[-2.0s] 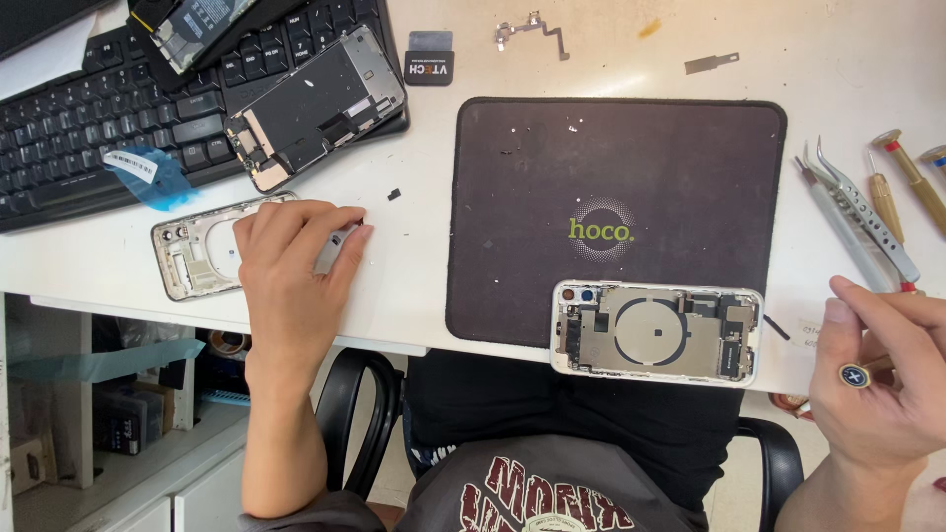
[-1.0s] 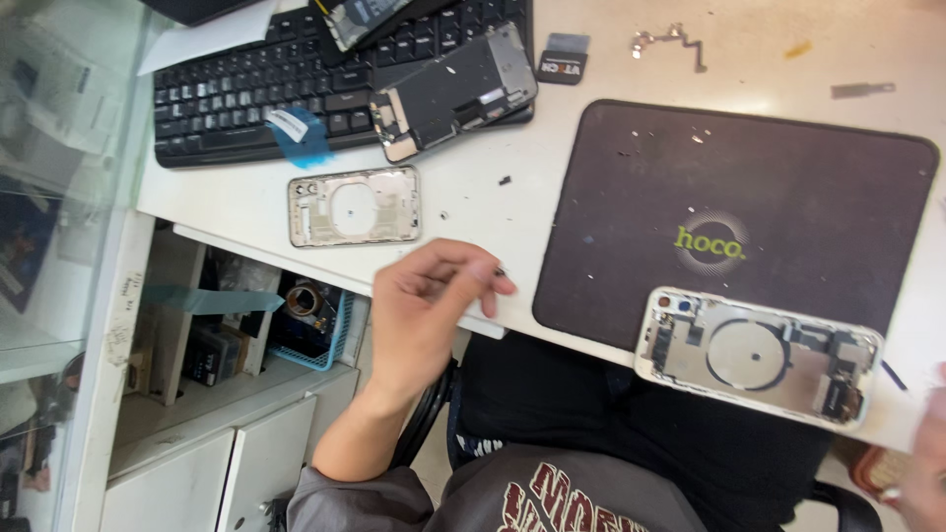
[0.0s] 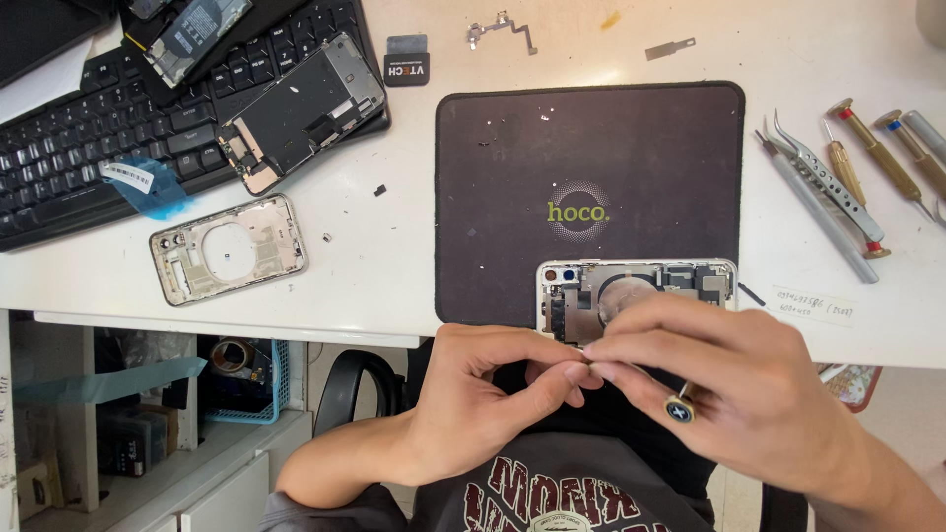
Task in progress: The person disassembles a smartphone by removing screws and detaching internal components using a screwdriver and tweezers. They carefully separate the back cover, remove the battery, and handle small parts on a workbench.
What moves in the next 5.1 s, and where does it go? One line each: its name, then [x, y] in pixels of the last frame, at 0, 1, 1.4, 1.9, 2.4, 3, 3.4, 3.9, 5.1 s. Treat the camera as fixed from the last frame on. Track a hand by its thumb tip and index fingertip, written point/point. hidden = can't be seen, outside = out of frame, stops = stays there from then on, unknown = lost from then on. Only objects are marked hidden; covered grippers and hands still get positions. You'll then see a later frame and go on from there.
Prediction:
gold screwdriver with black band: [689, 395] [689, 418] [667, 362] [660, 319] [656, 319] [664, 326] [707, 313] [691, 310] [685, 309]
tiny metal bracket: [587, 359] [588, 377] [585, 330] [561, 304] stops
left hand: [570, 372]/[585, 366] [561, 397]/[594, 376] [523, 370]/[528, 337] [528, 333]/[541, 297] [532, 342]/[550, 306] [530, 338]/[548, 302] [531, 342]/[547, 302] [530, 343]/[544, 302] [524, 353]/[551, 302]
right hand: [611, 372]/[608, 342] [600, 387]/[607, 356] [614, 344]/[596, 321] [614, 322]/[583, 302] [610, 320]/[579, 302] [607, 337]/[585, 305] [607, 322]/[585, 301] [601, 333]/[585, 309] [598, 329]/[579, 304]

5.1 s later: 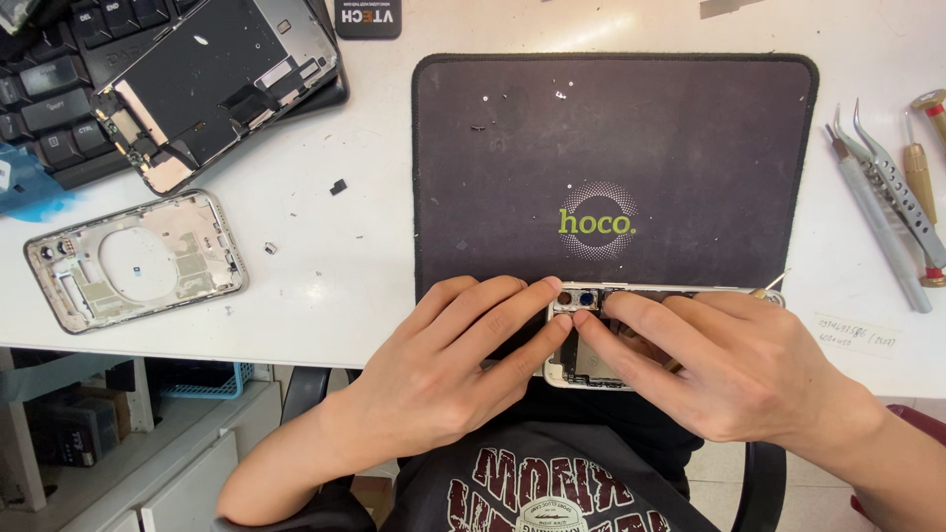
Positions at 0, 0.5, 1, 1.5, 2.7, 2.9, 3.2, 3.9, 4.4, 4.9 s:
gold screwdriver with black band: [720, 327] [718, 324] [716, 324] [722, 322] [835, 386] outside outside [710, 134] [696, 134] [691, 139]
left hand: [521, 369]/[558, 315] [522, 362]/[549, 317] [538, 358]/[552, 313] [538, 350]/[558, 310] [536, 344]/[558, 307] [531, 338]/[563, 309] [533, 344]/[561, 314] [538, 350]/[553, 316] [542, 352]/[557, 312] [545, 351]/[558, 312]
right hand: [609, 341]/[588, 313] [610, 341]/[586, 312] [608, 344]/[586, 314] [616, 351]/[589, 314] [739, 378]/[734, 352] outside outside [649, 155]/[743, 75] [651, 158]/[726, 80] [645, 162]/[706, 54]

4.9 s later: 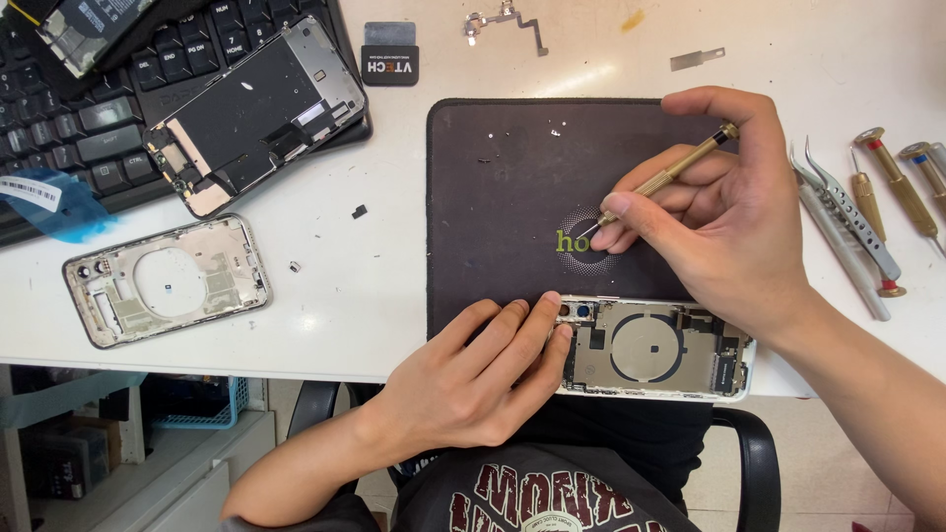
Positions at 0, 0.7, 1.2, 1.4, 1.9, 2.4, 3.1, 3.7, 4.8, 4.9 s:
gold screwdriver with black band: [665, 174] [665, 183] [666, 187] [648, 314] [617, 320] [607, 322] [594, 344] [590, 354] hidden hidden
right hand: [628, 194]/[673, 107] [627, 205]/[672, 116] [632, 202]/[682, 110] [609, 324]/[635, 257] [583, 343]/[610, 276] [573, 343]/[597, 281] [571, 362]/[560, 347] [566, 379]/[551, 360] [568, 360]/[552, 331] [569, 359]/[553, 324]

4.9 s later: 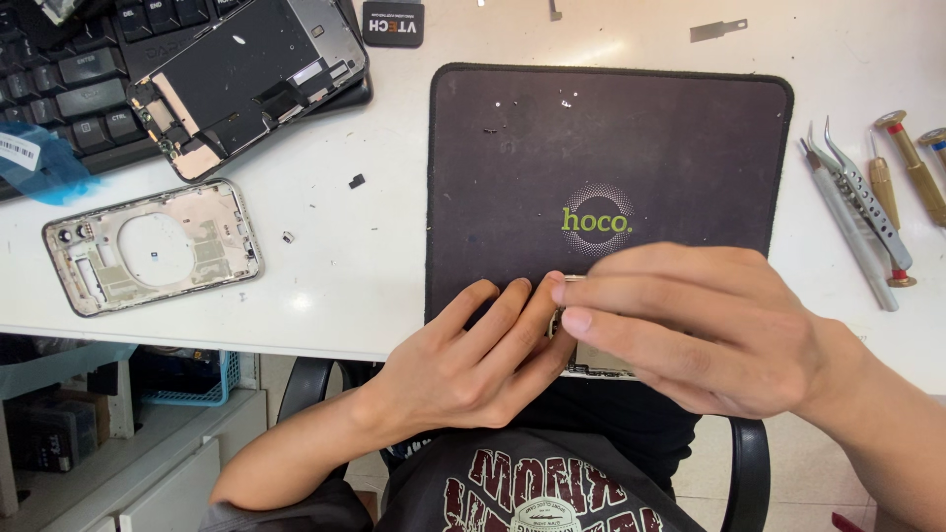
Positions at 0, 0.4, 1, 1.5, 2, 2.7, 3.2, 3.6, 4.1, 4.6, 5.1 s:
white phone chassis with internal components: [658, 330] [656, 328] [658, 328] [661, 324] [662, 320] [662, 318] [661, 313] [672, 303] [671, 313] stops
gold screwdriver with black band: hidden hidden [816, 307] [917, 310] [895, 283] [881, 286] [920, 296] [892, 279] [910, 285] [812, 236] [809, 230]
left hand: [554, 345]/[553, 318] [555, 349]/[544, 319] [537, 338]/[577, 308] [575, 389]/[583, 296] [576, 375]/[589, 290] [568, 371]/[583, 348] [572, 365]/[593, 334] [578, 376]/[596, 340] [527, 299]/[528, 283] [529, 293]/[539, 271] [529, 295]/[538, 272]
right hand: [584, 341]/[572, 303] [584, 360]/[557, 325] [813, 294]/[804, 276] outside [938, 291]/outside [899, 294]/outside [932, 297]/outside [902, 293]/outside [904, 287]/[922, 276] [835, 304]/[827, 249] [924, 264]/outside

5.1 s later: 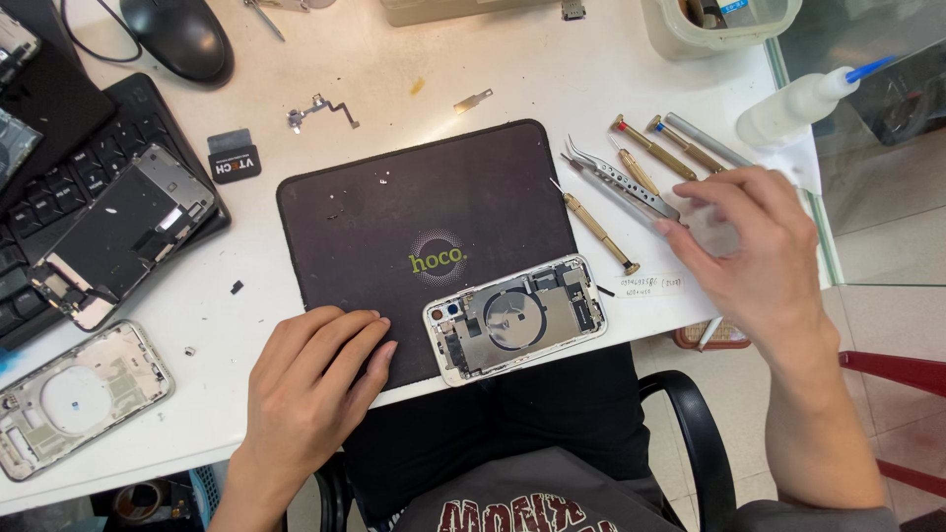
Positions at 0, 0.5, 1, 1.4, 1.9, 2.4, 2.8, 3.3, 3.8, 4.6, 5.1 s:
gold screwdriver with red band: [641, 176] [660, 182] [792, 241] [460, 206] [422, 217] [421, 226] [423, 228] [423, 232] [423, 234] [425, 252] [424, 260]
perforated curved steel tweezers: [625, 182] [635, 176] [607, 188] stops
left hand: [388, 347]/[382, 325] [388, 345]/[382, 324] [380, 337]/[374, 317] [361, 324]/[353, 312] [360, 315]/[352, 305] [384, 311]/[365, 297] [380, 310]/[368, 303] [379, 313]/[367, 306] [382, 313]/[368, 309] [382, 309]/[369, 302] [386, 311]/[369, 296]
right hand: [667, 222]/[678, 186] [678, 206]/[685, 182] [843, 217]/[837, 205] [446, 227]/[441, 160] [411, 234]/[401, 183] [403, 240]/[395, 171] [401, 245]/[400, 182] [404, 248]/[403, 190] [404, 250]/[405, 195] [406, 281]/[393, 164] [402, 293]/[385, 173]

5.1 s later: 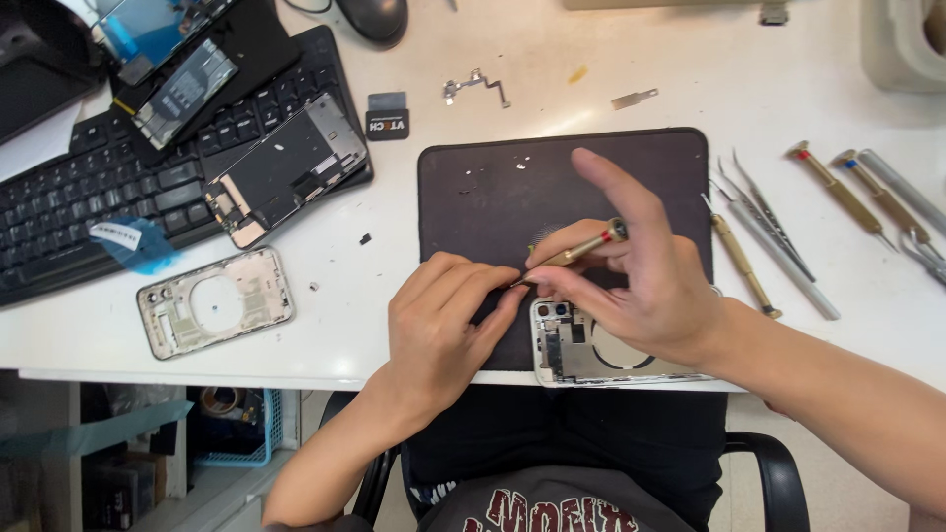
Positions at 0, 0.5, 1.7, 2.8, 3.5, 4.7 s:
gold screwdriver with red band: [575, 253] [586, 254] [639, 355] [587, 400] [568, 406] [568, 409]
left hand: [517, 291]/[509, 273] [512, 299]/[502, 271] [556, 403]/[540, 304] [560, 411]/[537, 323] [553, 396]/[533, 322] [552, 396]/[534, 327]
right hand: [543, 279]/[580, 160] [562, 272]/[603, 164] [624, 369]/[644, 361] [570, 390]/[588, 405] [553, 411]/[553, 388] [552, 408]/[552, 386]

